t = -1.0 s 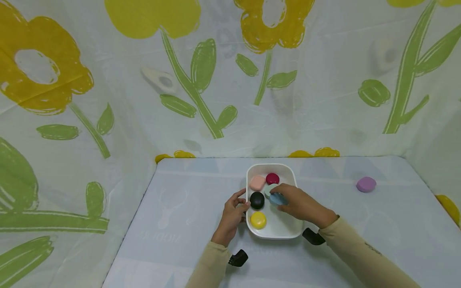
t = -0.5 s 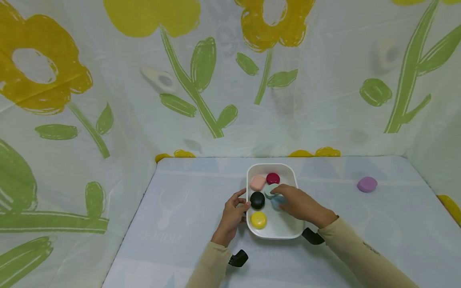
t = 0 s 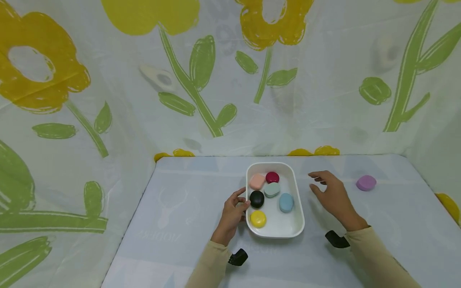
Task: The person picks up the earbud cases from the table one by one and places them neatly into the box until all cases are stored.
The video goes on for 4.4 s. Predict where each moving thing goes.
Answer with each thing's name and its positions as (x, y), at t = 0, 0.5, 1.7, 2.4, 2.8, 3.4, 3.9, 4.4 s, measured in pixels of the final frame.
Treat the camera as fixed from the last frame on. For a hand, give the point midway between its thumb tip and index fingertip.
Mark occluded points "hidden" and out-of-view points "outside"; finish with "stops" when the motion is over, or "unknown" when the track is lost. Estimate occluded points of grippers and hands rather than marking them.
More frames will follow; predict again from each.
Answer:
purple earbud case: (366, 183) (366, 183) (363, 190) (326, 192) (304, 192) (283, 210) (279, 218) (277, 220)
right hand: (310, 181) (350, 182) (363, 190) (321, 192) (298, 192) (276, 212) (273, 222) (278, 217)

